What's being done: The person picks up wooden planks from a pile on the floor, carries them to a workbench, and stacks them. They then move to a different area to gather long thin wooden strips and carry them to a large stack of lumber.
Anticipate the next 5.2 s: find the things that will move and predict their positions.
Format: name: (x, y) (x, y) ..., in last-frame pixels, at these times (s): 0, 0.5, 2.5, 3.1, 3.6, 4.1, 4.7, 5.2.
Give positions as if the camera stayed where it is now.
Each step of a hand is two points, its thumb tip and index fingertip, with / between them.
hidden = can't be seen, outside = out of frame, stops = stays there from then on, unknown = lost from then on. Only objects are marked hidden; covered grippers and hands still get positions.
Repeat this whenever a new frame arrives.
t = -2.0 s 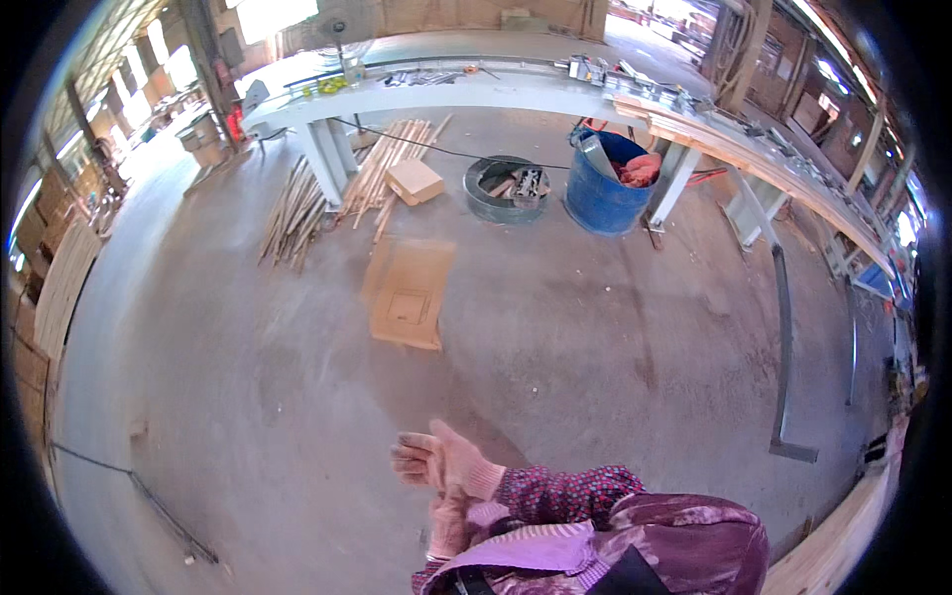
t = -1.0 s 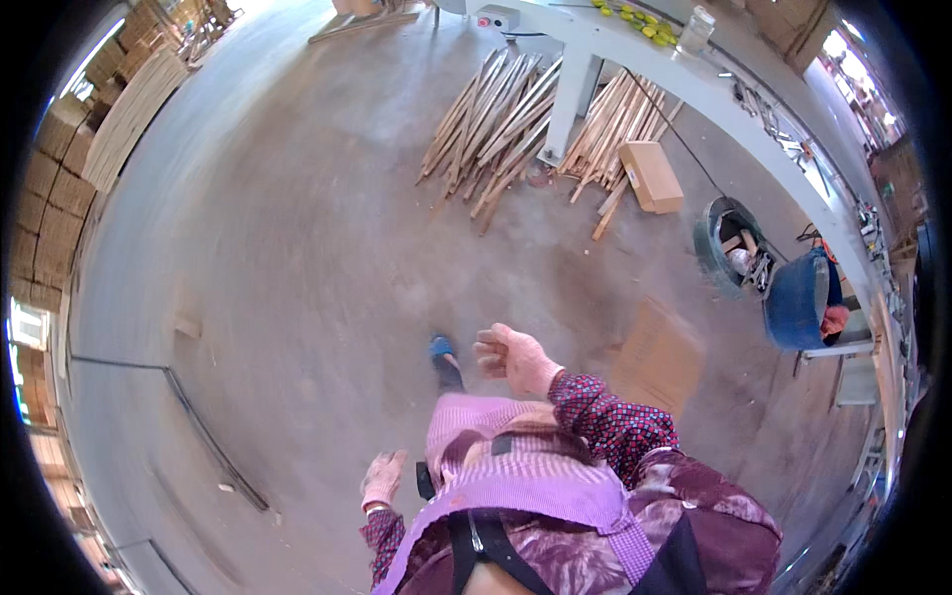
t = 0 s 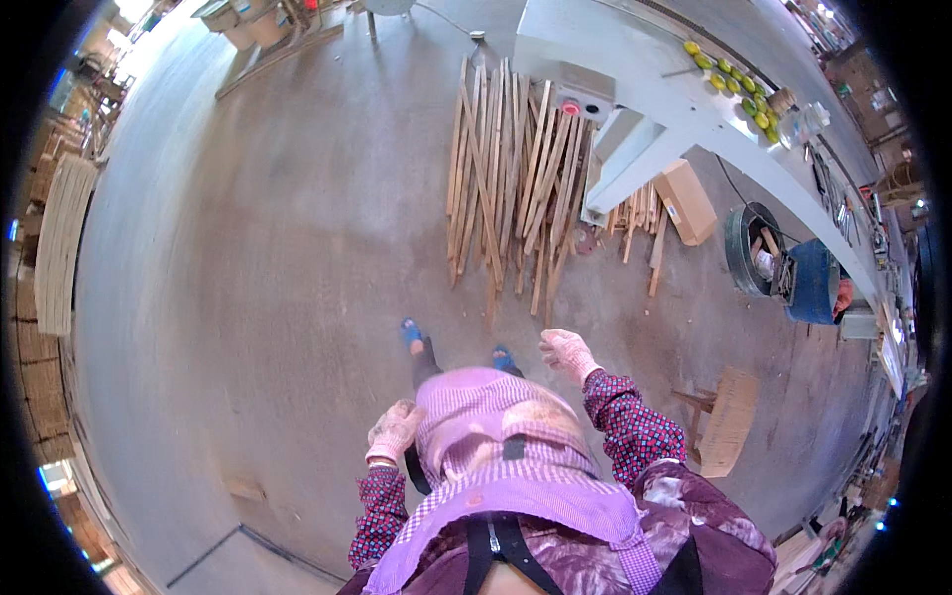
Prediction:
long thin wooden strip: (479, 178) (479, 178) (457, 181) (446, 185) (440, 202) (442, 207) (444, 194) (447, 189)
left hand: (423, 412)/(412, 408) (446, 309)/(442, 304) (453, 264)/(451, 270) (440, 253)/(441, 260) stops
right hand: (545, 331)/(541, 336) (496, 320)/(511, 325) (445, 301)/(448, 297) (495, 267)/(517, 269) (518, 256)/(519, 258) (507, 265)/(519, 264) (489, 283)/(509, 277) (478, 277)/(491, 275)

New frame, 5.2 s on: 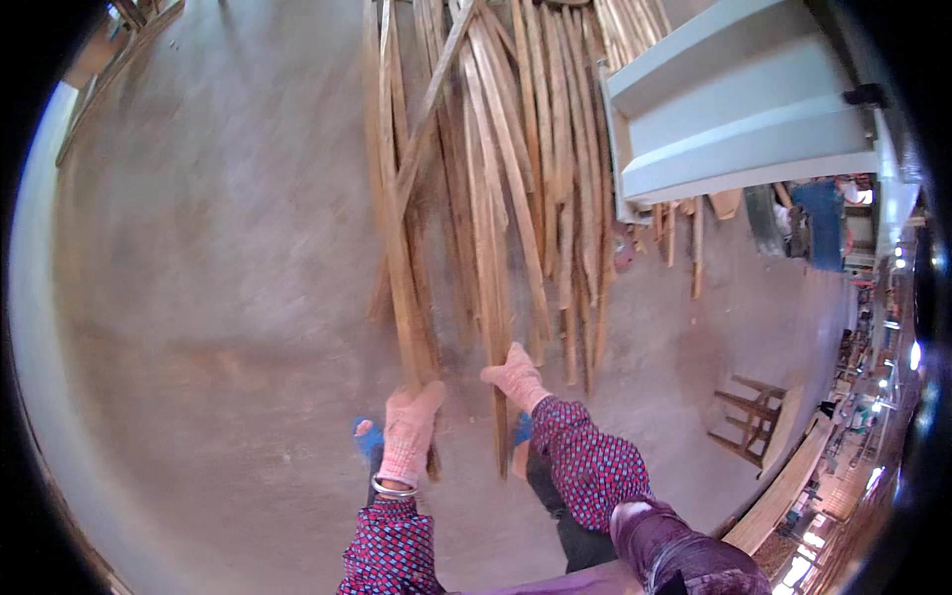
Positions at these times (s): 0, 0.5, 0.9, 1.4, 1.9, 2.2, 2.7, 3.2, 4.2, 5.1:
long thin wooden strip: (394, 238) (404, 274) (325, 304) (234, 250) (254, 218) (265, 178) (295, 203) (304, 213) (288, 126) (296, 153)
shorter wooden strip: (491, 275) (581, 317) (566, 335) (502, 284) (517, 271) (516, 224) (378, 202) (435, 219) (388, 152) (394, 182)
long pale wooden strip: (495, 201) (567, 186) (551, 190) (503, 176) hidden hidden hidden hidden hidden hidden
left hand: (440, 390)/(441, 394) (460, 526)/(460, 524) outside/(396, 590) (271, 528)/(274, 524) (273, 505)/(277, 500) (279, 442)/(283, 437) (311, 388)/(316, 384) (327, 332)/(329, 336) (303, 270)/(310, 281) (329, 303)/(334, 309)
right hand: (488, 370)/(503, 354) (630, 460)/(617, 435) (605, 478)/(601, 450) (551, 430)/(576, 390) (513, 436)/(519, 408) (494, 355)/(507, 333) (352, 286)/(360, 281) (428, 283)/(439, 267) (371, 252)/(390, 242) (384, 317)/(408, 306)

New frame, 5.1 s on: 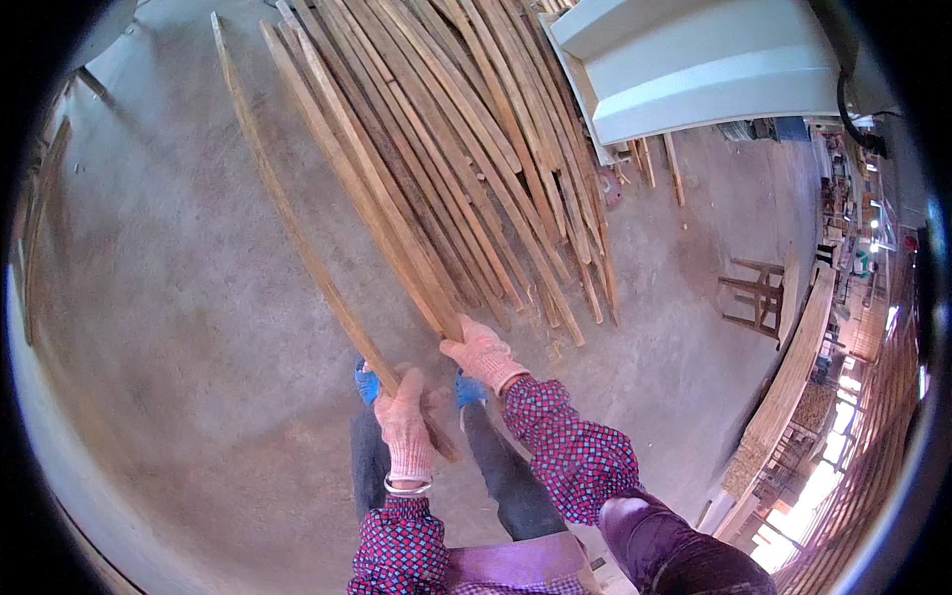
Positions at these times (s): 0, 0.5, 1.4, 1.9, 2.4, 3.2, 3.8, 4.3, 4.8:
long thin wooden strip: (302, 245) (280, 203) (313, 182) (336, 198) (345, 233) (349, 213) (436, 393) outside hidden
shorter wooden strip: (394, 216) (418, 156) (451, 126) (460, 146) (459, 265) (495, 230) (554, 440) (658, 512) (621, 544)
slender pale wooden strip: hidden hidden hidden hidden hidden hidden (493, 354) outside hidden
left hand: (413, 371)/(414, 369) (404, 346)/(405, 349) (419, 304)/(421, 308) (437, 316)/(437, 321) (421, 347)/(427, 360) (460, 341)/(461, 347) (551, 529)/(554, 519) outside outside
right hand: (443, 344)/(454, 322) (483, 253)/(492, 240) (489, 182)/(494, 173) (479, 198)/(488, 192) (458, 329)/(452, 334) (514, 324)/(532, 310) (534, 476)/(518, 476) (628, 572)/(624, 570) outside

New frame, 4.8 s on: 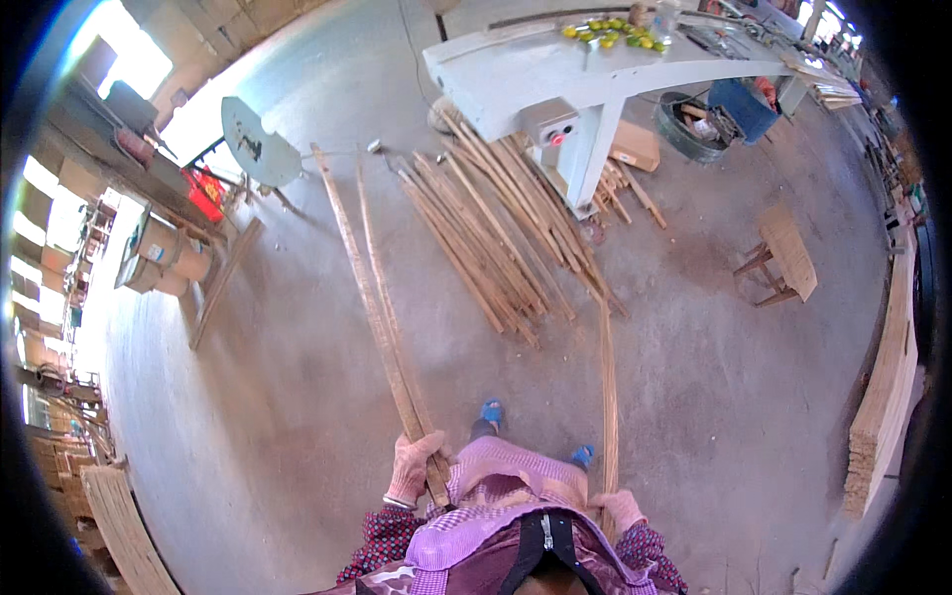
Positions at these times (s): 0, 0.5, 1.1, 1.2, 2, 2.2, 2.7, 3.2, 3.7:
long thin wooden strip: (372, 309) (682, 184) (876, 266) (881, 286) (911, 300) (914, 299) hidden hidden hidden
shorter wooden strip: (610, 424) (691, 476) (776, 482) (785, 481) (865, 409) (873, 402) (891, 390) (904, 366) (905, 366)
slender pale wooden strip: (388, 309) (690, 192) (874, 280) (881, 297) (908, 309) (913, 308) (919, 307) hidden hidden
left hand: (446, 434)/(445, 437) (650, 422)/(640, 421) (835, 359)/(834, 342) (846, 363)/(845, 349) (890, 336)/(888, 335) (897, 333)/(895, 331) (906, 324)/(904, 323) (914, 310)/(912, 311) (917, 300)/(915, 301)
right hand: (594, 504)/(597, 508) (657, 521)/(655, 526) (740, 501)/(731, 506) (746, 499)/(737, 505) (852, 418)/(848, 422) (861, 409)/(857, 414) (881, 393)/(878, 397) (898, 368)/(897, 371) (901, 360)/(900, 363)

